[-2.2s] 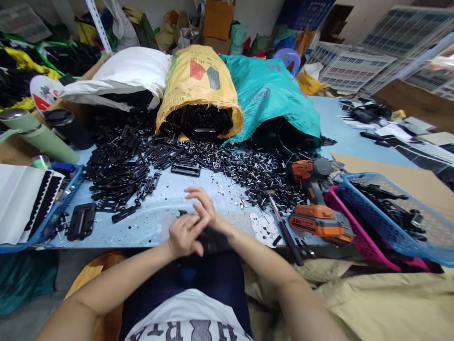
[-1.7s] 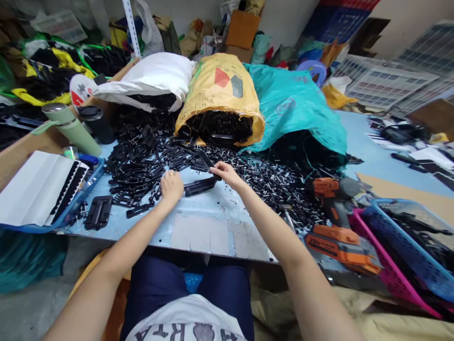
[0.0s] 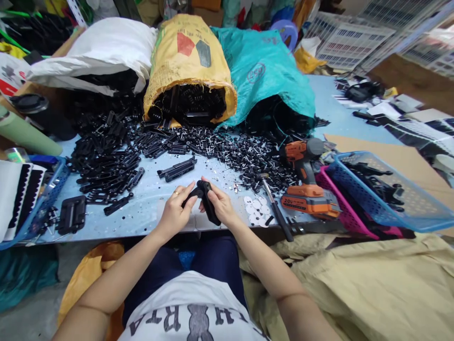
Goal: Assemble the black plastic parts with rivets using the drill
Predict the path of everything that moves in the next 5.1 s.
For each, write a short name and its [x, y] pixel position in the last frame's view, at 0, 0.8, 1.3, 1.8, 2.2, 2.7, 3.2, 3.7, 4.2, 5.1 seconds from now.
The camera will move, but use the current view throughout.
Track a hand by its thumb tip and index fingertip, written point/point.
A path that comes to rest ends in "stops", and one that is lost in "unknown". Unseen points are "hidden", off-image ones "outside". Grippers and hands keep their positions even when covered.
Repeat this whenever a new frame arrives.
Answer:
black plastic channel piece: [209, 205] [203, 191] [207, 192] [205, 196] [200, 195] [197, 205] stops
black plastic lever arm: [192, 195] [195, 189] [199, 188] [198, 191] [192, 191] [183, 219] [186, 220] [169, 206] [171, 206] [187, 217]
flat black plastic link: hidden hidden hidden hidden hidden hidden hidden [231, 177] [224, 217] [224, 212]
left hand: [193, 198]/[197, 182] [195, 194]/[200, 178] [198, 190]/[207, 179] [198, 192]/[207, 184] [192, 191]/[196, 184] [189, 204]/[197, 199] [190, 203]/[196, 196] [194, 209]/[197, 199] [208, 222]/[203, 204] [192, 154]/[196, 151]
right hand: [210, 191]/[203, 176] [203, 201]/[206, 177] [202, 202]/[210, 180] [200, 204]/[208, 184] [194, 200]/[197, 182] [259, 151]/[257, 146] [275, 131]/[273, 131] [219, 189]/[222, 182] [213, 222]/[217, 217] [222, 219]/[224, 213]

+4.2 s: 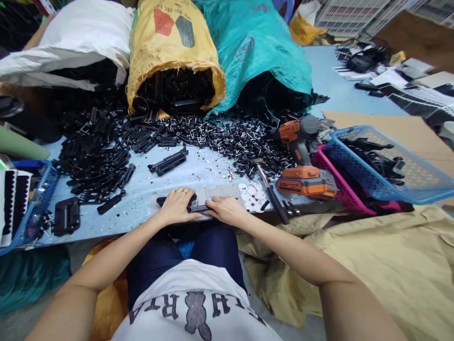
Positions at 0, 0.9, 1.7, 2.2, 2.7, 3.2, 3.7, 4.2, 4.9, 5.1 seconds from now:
black plastic channel piece: [189, 198] [190, 198] [190, 198] [190, 199] [181, 201] [192, 200] [197, 200] [194, 198] [198, 248] [193, 247]
black plastic lever arm: [163, 201] [181, 210] [181, 210] [181, 210] [178, 209] [177, 210] hidden hidden hidden hidden
flat black plastic link: [201, 208] [201, 204] [211, 217] [211, 217] [211, 217] [211, 217] [211, 217] [211, 217] [203, 270] [187, 269]
left hand: [200, 213]/[195, 195] [181, 146]/[185, 143] [164, 192]/[167, 190] [166, 197]/[171, 200] [181, 210]/[175, 215] [181, 211]/[176, 215] [192, 199]/[196, 188] [201, 203]/[200, 188] [178, 232]/[182, 242] [171, 233]/[176, 245]
right hand: [206, 212]/[210, 207] [215, 209]/[217, 202] [218, 162]/[214, 160] [211, 196]/[208, 198] [177, 206]/[168, 195] [185, 204]/[170, 196] [184, 218]/[189, 211] [186, 213]/[190, 215] [213, 229]/[212, 235] [202, 220]/[205, 236]

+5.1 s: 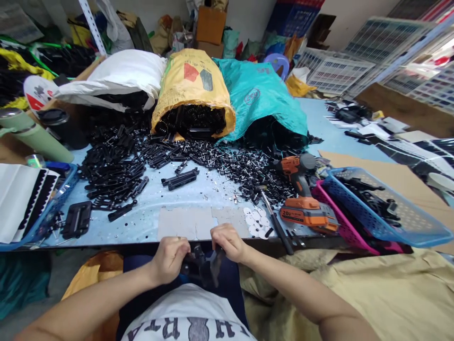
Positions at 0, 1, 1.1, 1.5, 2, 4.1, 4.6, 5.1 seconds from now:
black plastic folding bracket assembly: [181, 178] [181, 178] [179, 180] [188, 171] stops
black plastic channel piece: [201, 262] [188, 207] [182, 210] [186, 179] [185, 186] [185, 186] [185, 186] [176, 194]
black plastic channel piece: hidden hidden hidden [198, 125] [210, 134] [190, 218] [196, 215] [201, 213]
black plastic lever arm: hidden hidden hidden hidden hidden [172, 221] [181, 214] [189, 221]
left hand: [185, 243]/[187, 258] [187, 224]/[185, 200] [190, 217]/[187, 197] [199, 183]/[194, 169] [147, 174]/[142, 171] [168, 223]/[167, 216] [184, 217]/[184, 211] [194, 225]/[192, 212]
right hand: [215, 233]/[214, 251] [178, 195]/[173, 189] [184, 183]/[180, 175] [199, 130]/[203, 123] [218, 137]/[218, 138] [196, 209]/[189, 197] [209, 206]/[195, 196] [177, 196]/[176, 197]

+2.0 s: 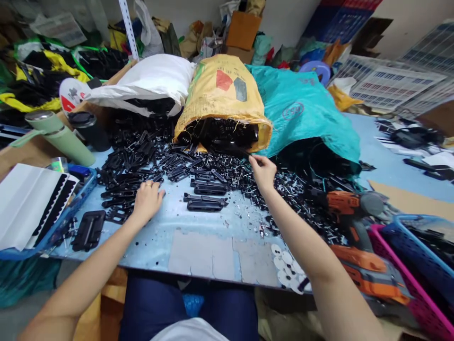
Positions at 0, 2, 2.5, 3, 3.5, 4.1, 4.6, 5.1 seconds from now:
black plastic channel piece: [206, 204] [206, 204] [206, 204] [194, 217] [206, 203] stops
black plastic channel piece: [243, 154] [218, 276] [222, 265] [225, 256] [228, 250] [225, 250] [219, 257] [221, 251]
black plastic lever arm: hidden [189, 256] [201, 252] [208, 259] [208, 248] [217, 247] [199, 243] [209, 272]
left hand: [165, 191]/[160, 186] [182, 253]/[182, 245] [203, 254]/[203, 244] [212, 263]/[211, 244] [206, 252]/[210, 240] [211, 248]/[214, 230] [204, 247]/[208, 229] [206, 248]/[215, 240]
right hand: [250, 159]/[250, 158] [223, 255]/[215, 238] [235, 246]/[219, 230] [196, 222]/[195, 223] [231, 260]/[226, 242] [222, 253]/[220, 226] [241, 214]/[239, 203] [309, 184]/[305, 187]

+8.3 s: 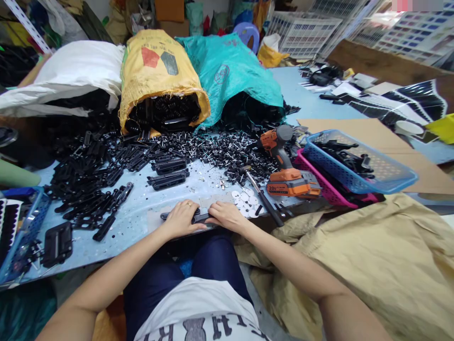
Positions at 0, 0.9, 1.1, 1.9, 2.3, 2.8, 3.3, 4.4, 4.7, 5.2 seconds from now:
black plastic channel piece: [194, 211] [186, 209] [186, 209] [187, 210] [195, 211] [196, 211] [184, 211] [206, 286] [188, 222] [173, 183]
black plastic lever arm: [166, 217] [179, 220] [179, 220] [179, 220] [176, 215] [171, 210] [174, 217] hidden hidden hidden
flat black plastic link: [202, 218] [210, 216] [210, 216] [210, 216] [210, 216] [210, 216] [210, 216] [216, 280] hidden hidden
left hand: [206, 222]/[200, 208] [172, 195]/[167, 192] [165, 209]/[162, 205] [168, 213]/[173, 208] [188, 222]/[191, 208] [200, 220]/[198, 211] [180, 222]/[177, 229] [168, 292]/[193, 281] [188, 240]/[186, 212] [169, 181]/[164, 170]
right hand: [206, 219]/[212, 213] [227, 171]/[223, 171] [226, 172]/[223, 173] [199, 208]/[201, 208] [205, 222]/[201, 209] [206, 217]/[199, 206] [180, 215]/[165, 208] [211, 264]/[194, 262] [169, 191]/[166, 181] [189, 118]/[191, 117]

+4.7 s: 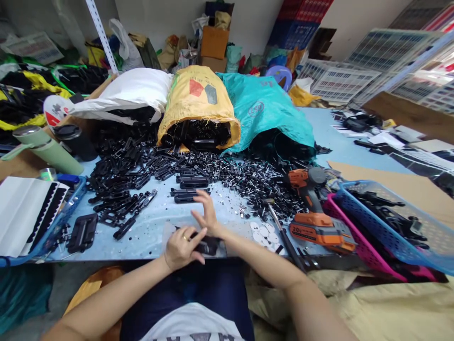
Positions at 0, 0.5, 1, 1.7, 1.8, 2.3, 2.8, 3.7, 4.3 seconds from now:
black plastic channel piece: [206, 246] [195, 201] [188, 203] stops
black plastic channel piece: hidden hidden [224, 190] [214, 236] [214, 239] [236, 239] [225, 234] [220, 226] [207, 222]
black plastic lever arm: hidden hidden hidden [195, 222] [196, 232] [205, 244] [206, 237] [208, 223] [198, 220]
left hand: [207, 266]/[207, 235] [192, 199]/[190, 187] [168, 178]/[168, 178] [186, 229]/[191, 222] [193, 236]/[196, 228] [210, 258]/[206, 247] unknown
right hand: [193, 210]/[193, 199] [220, 143]/[221, 143] [236, 196]/[243, 200] [220, 224]/[233, 217] [217, 224]/[223, 218] [215, 262]/[211, 248] [214, 235]/[223, 228] [216, 232]/[211, 213] [208, 231]/[205, 213]

